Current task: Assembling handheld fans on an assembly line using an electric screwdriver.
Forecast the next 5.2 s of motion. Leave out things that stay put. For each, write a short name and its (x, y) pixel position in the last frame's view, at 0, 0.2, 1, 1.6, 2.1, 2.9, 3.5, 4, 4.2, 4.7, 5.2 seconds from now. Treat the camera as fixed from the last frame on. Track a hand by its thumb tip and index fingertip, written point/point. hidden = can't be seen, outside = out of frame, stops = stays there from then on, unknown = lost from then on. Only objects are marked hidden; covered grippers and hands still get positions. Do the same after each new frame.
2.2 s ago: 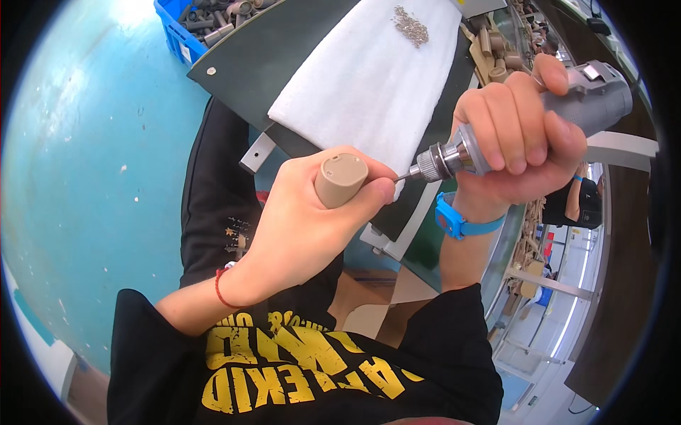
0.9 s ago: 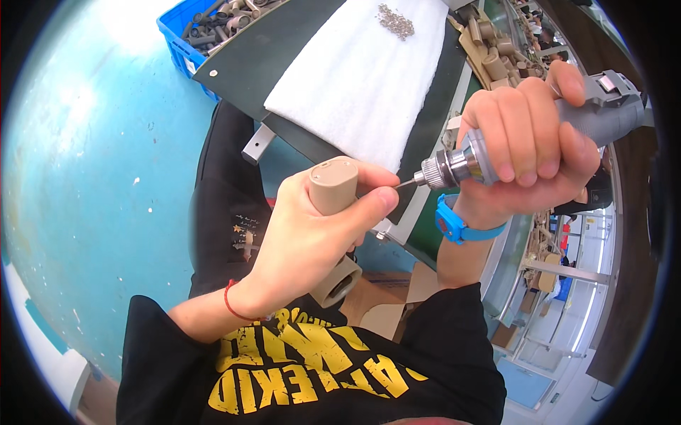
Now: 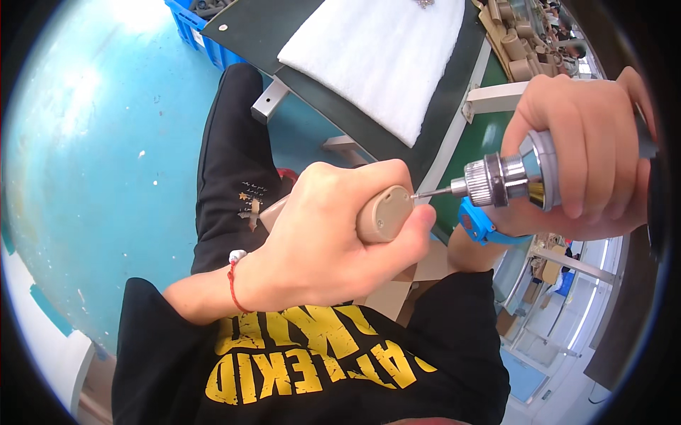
grey electric screwdriver: (564, 170) (565, 169) (568, 181) (463, 37) (462, 17) outside stops
beige handheld fan: (335, 216) (341, 210) (346, 219) (311, 230) (356, 180) (467, 227) (439, 252) (476, 229) (487, 238) (502, 175) hidden
left hand: (425, 218)/(394, 225) (424, 208)/(395, 216) (425, 219)/(400, 222) (339, 132)/(337, 181) (359, 48)/(365, 87) (480, 177)/(480, 193) (425, 254)/(426, 241) (459, 243)/(474, 215) (459, 259)/(496, 227) (455, 174)/(471, 165) (456, 178)/(467, 172)
right hand: (630, 183)/(619, 151) (633, 186)/(619, 158) (612, 251)/(611, 196) outside (486, 131)/(463, 81) (489, 273)/(459, 230) (476, 258)/(446, 246) (491, 274)/(485, 233) (479, 232)/(476, 213) (494, 183)/(489, 173) (533, 80)/(544, 86)

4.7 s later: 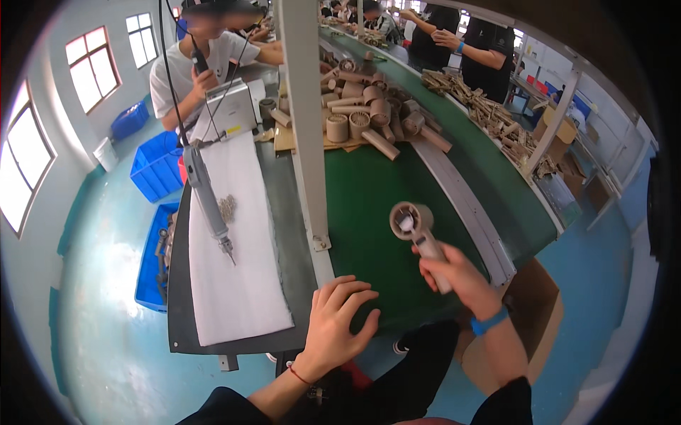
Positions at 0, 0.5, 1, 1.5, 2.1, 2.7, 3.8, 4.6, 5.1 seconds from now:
beige handheld fan: hidden hidden hidden hidden hidden hidden hidden (447, 350) (475, 354)
beige handheld fan: hidden hidden hidden hidden hidden hidden hidden (437, 367) (486, 356)
beige handheld fan: hidden hidden hidden hidden hidden hidden hidden (452, 367) (492, 368)
open cardboard box: (519, 324) (519, 324) (519, 324) (519, 324) (493, 328) (478, 339) stops
left hand: (372, 312)/(372, 295) (379, 310)/(380, 299) (369, 309)/(371, 299) (413, 323)/(422, 313) (442, 347)/(453, 345) (448, 340)/(462, 318) (438, 324)/(457, 306) (444, 328)/(463, 311) (474, 370)/(488, 338)
right hand: (422, 261)/(415, 252) (366, 108)/(380, 93) (396, 207)/(393, 197) (480, 339)/(491, 328) (443, 355)/(449, 354) (428, 354)/(426, 357) (431, 353)/(426, 366) (451, 363)/(450, 370) (479, 359)/(481, 354)

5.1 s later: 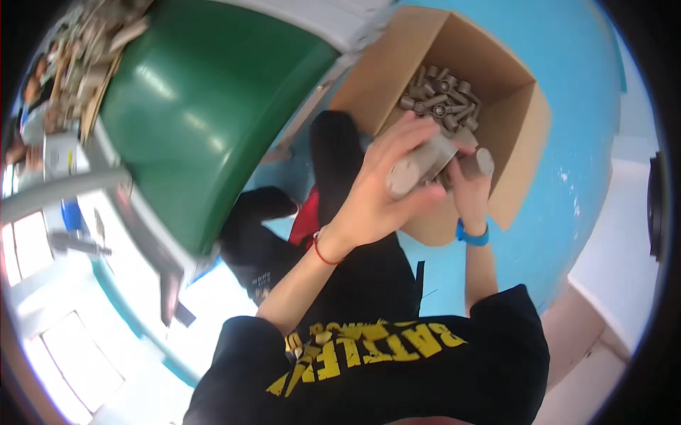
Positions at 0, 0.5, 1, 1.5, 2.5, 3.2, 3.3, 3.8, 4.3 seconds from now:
beige handheld fan: (421, 164) (215, 305) (246, 314) (240, 312) (196, 359) (141, 293) (144, 297) stops
beige handheld fan: (458, 147) (318, 268) (235, 295) (249, 285) (245, 292) (227, 268) (225, 270) (183, 309) (184, 311)
beige handheld fan: (477, 165) (349, 246) (254, 305) (254, 302) (283, 317) (267, 301) (268, 305) hidden hidden
left hand: (430, 195)/(427, 131) (235, 293)/(231, 275) (283, 315)/(241, 273) (267, 295)/(228, 271) (202, 333)/(157, 331) (167, 279)/(140, 262) (169, 281)/(137, 261) (199, 332)/(113, 291) (195, 335)/(111, 294)
right hand: (448, 155)/(449, 144) (321, 245)/(310, 228) (256, 303)/(215, 264) (275, 337)/(236, 285) (293, 323)/(254, 296) (260, 307)/(250, 248) (257, 306)/(248, 247) (256, 321)/(232, 325) (258, 311)/(235, 324)

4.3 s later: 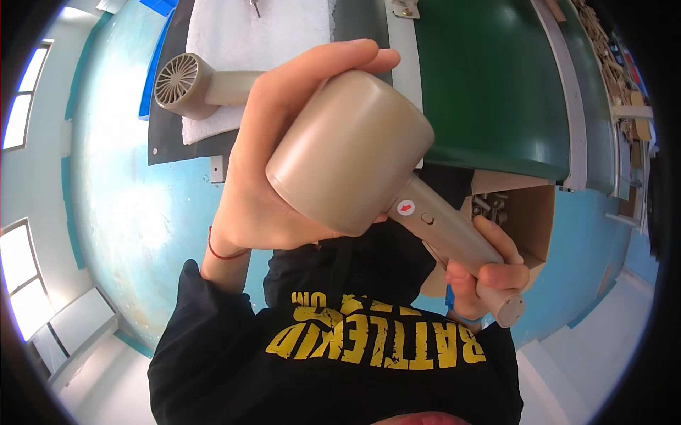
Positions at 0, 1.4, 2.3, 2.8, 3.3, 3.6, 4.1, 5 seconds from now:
beige handheld fan: (404, 202) (359, 198) (376, 189) (385, 178) (363, 189) (352, 175) (386, 197) (251, 228)
beige handheld fan: hidden hidden (453, 280) (439, 275) (429, 297) (438, 311) (426, 302) (331, 74)
left hand: (381, 241)/(351, 34) (364, 250)/(252, 63) (372, 242)/(265, 80) (387, 234)/(288, 77) (377, 252)/(280, 68) (353, 216)/(258, 50) (402, 259)/(302, 70) (234, 243)/(221, 145)
right hand: (448, 265)/(478, 271) (438, 274)/(463, 271) (432, 289)/(469, 260) (450, 299)/(481, 209) (413, 326)/(461, 236) (400, 309)/(438, 258) (458, 311)/(463, 234) outside

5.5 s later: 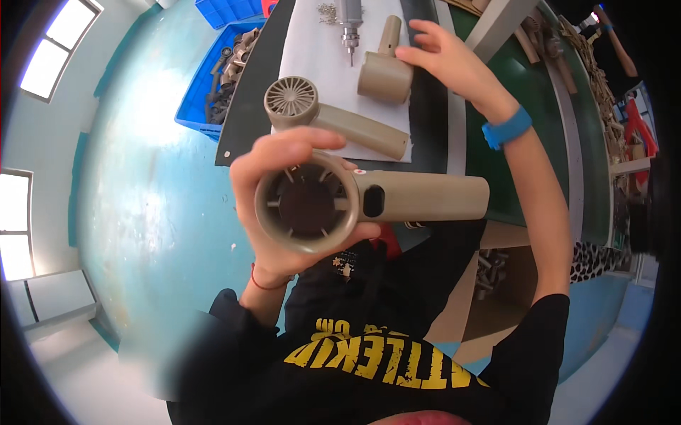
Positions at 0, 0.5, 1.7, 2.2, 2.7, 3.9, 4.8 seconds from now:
beige handheld fan: (368, 199) (460, 231) (458, 234) (416, 220) (435, 212) (434, 198) (527, 53)
left hand: (377, 231)/(301, 140) (436, 226)/(431, 196) (442, 244)/(453, 187) (413, 258)/(382, 165) (434, 249)/(398, 126) (426, 231)/(412, 142) (195, 254)/(137, 111)
right hand: (401, 44)/(414, 21) (455, 269)/(467, 219) (468, 238)/(478, 232) (408, 272)/(422, 264) (413, 220)/(418, 201) (421, 307)/(401, 284) (543, 62)/(529, 65)

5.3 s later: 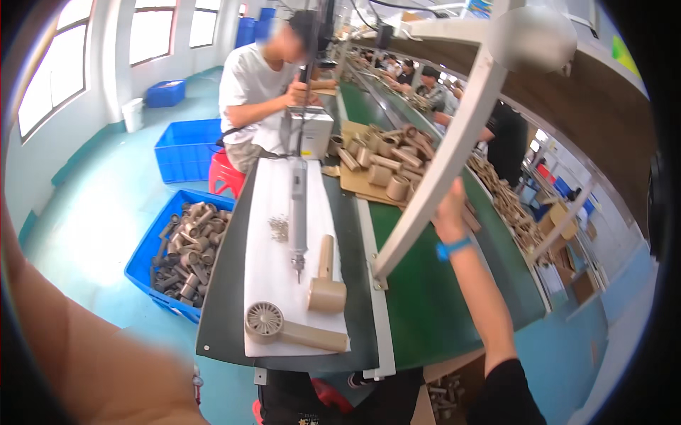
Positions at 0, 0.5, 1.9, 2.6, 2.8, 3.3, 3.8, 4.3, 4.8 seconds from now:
beige handheld fan: (326, 279) (326, 279) (392, 328) (383, 330) (389, 335) (378, 354) (374, 352) (384, 345) (390, 341)
left hand: (146, 283)/(65, 184) (270, 241)/(201, 162) (372, 346)/(395, 313) (403, 342)/(405, 337) (413, 335)/(420, 342) (386, 360)/(398, 357) (376, 357)/(388, 359) (378, 351)/(386, 359) (392, 350)/(399, 363)

